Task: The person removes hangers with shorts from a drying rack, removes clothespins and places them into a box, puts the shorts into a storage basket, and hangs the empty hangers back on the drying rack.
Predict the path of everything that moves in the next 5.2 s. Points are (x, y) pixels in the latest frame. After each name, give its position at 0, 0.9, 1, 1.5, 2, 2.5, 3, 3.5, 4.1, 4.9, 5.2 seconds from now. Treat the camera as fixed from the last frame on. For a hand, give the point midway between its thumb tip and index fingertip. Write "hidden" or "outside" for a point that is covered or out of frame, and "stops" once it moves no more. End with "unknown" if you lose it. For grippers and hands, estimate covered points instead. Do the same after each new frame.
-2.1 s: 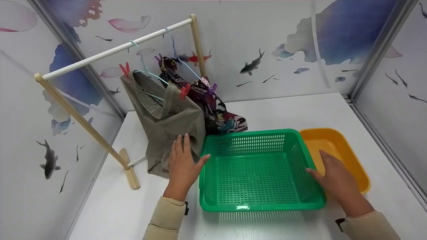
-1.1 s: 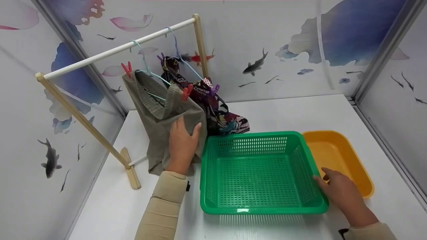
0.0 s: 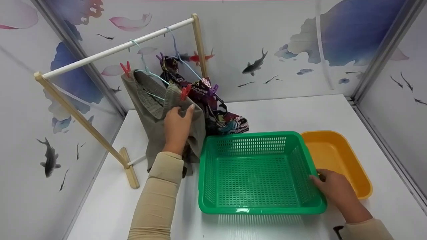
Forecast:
khaki shorts: (160, 121) (162, 121) (162, 121) (162, 122) (161, 125) (159, 127) (156, 128) (179, 130) (178, 131) (174, 127) (172, 125)
teal hanger: (148, 73) (148, 72) (148, 72) (148, 72) (147, 71) (146, 70) (145, 70) (140, 71) (139, 68) (138, 67) (136, 65)
red clothespin: (126, 68) (127, 68) (127, 68) (128, 67) (132, 65) (135, 63) (135, 63) (131, 65) (134, 62) (133, 58) (131, 54)
red clothespin: (185, 91) (185, 92) (184, 92) (183, 94) (179, 97) (176, 99) (173, 100) (168, 101) (165, 103) (163, 106) (162, 107)
left hand: (192, 107) (194, 105) (194, 105) (194, 107) (191, 110) (187, 113) (185, 113) (181, 114) (179, 116) (176, 119) (174, 120)

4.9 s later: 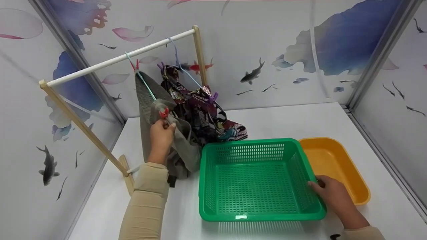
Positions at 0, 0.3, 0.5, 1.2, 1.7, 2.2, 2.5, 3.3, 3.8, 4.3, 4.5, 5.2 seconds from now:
khaki shorts: (177, 133) (176, 132) (175, 130) (170, 126) (169, 126) (165, 127) (164, 128) (162, 132) (161, 135) (160, 137) (159, 137) (156, 140)
teal hanger: (140, 75) (138, 74) (137, 72) (135, 69) (135, 71) (133, 77) (132, 81) (131, 92) (133, 100) (133, 104) (132, 105) (126, 110)
red clothespin: (136, 67) (133, 63) (132, 60) (130, 49) (129, 50) (131, 58) (133, 60) (131, 65) (138, 68) (143, 71) (143, 71) (146, 75)
red clothespin: (164, 113) (163, 114) (162, 115) (159, 116) (157, 120) (152, 125) (147, 130) (142, 144) (137, 154) (131, 159) (128, 161) (115, 167)
left hand: (177, 126) (174, 127) (173, 127) (171, 128) (169, 132) (164, 138) (161, 142) (157, 154) (150, 160) (144, 166) (141, 167) (127, 170)

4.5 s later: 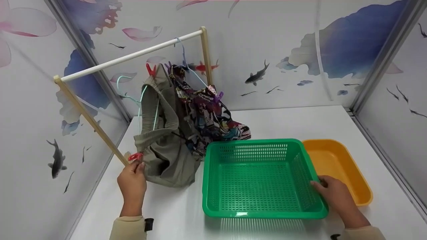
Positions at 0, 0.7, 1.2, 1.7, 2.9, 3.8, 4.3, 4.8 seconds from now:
khaki shorts: (165, 135) (163, 137) (158, 139) (159, 141) (186, 138) (220, 131) (243, 131) (262, 134)
teal hanger: (140, 103) (135, 107) (123, 108) (123, 111) (137, 98) (191, 76) (219, 71) (245, 73)
red clothespin: (151, 71) (155, 74) (149, 69) (155, 69) (193, 56) (260, 47) (296, 50) (327, 57)
red clothespin: (135, 157) (123, 162) (112, 165) (107, 168) (112, 155) (145, 127) (167, 117) (187, 113)
left hand: (147, 163) (134, 166) (124, 169) (120, 171) (126, 156) (156, 132) (177, 124) (194, 121)

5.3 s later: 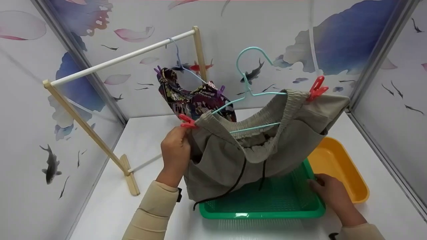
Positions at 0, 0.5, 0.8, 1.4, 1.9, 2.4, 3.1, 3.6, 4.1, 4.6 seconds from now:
khaki shorts: (254, 148) (250, 153) (248, 156) (245, 162) (245, 166) (245, 170) (247, 174) stops
teal hanger: (248, 93) (244, 102) (244, 108) (241, 116) (241, 124) (240, 129) (243, 136) (245, 139) (246, 142) (247, 143)
red clothespin: (317, 89) (308, 99) (305, 107) (299, 114) (296, 124) (293, 129) (295, 136) (297, 139) (299, 141) (300, 142)
red clothespin: (187, 122) (185, 127) (185, 131) (185, 138) (186, 144) (187, 150) (190, 155) (192, 157) stops
left hand: (191, 130) (188, 135) (188, 138) (187, 144) (188, 151) (189, 156) (191, 161) (192, 163) stops
right hand: (312, 179) (312, 179) (312, 178) (313, 177) (325, 168) (329, 159) (313, 151) (305, 147) (299, 143) (298, 144)

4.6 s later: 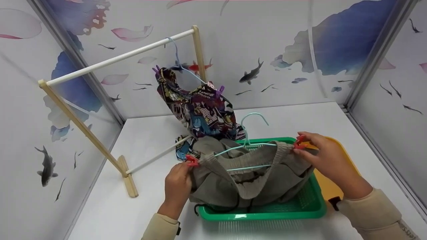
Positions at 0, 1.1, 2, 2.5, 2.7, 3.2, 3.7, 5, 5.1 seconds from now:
teal hanger: (247, 143) (244, 146) (244, 147) (242, 148) stops
red clothespin: (300, 142) (298, 147) (298, 150) (298, 151) (298, 151) (299, 150) (302, 148) (314, 141) (315, 140)
right hand: (299, 144) (295, 153) (298, 155) (300, 154) (301, 153) (304, 153) (306, 152) (315, 142) (315, 141)

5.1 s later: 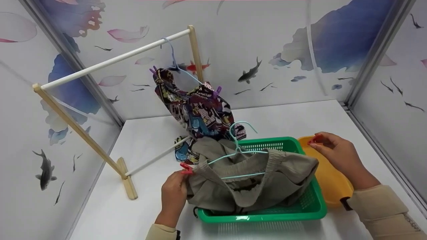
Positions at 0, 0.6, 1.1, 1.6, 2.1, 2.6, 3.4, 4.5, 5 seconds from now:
red clothespin: (314, 140) (316, 137) (314, 142) (312, 148) (313, 151) hidden hidden hidden hidden
right hand: (314, 141) (312, 138) (311, 146) (308, 150) (312, 155) (308, 158) (307, 163) (308, 162) unknown

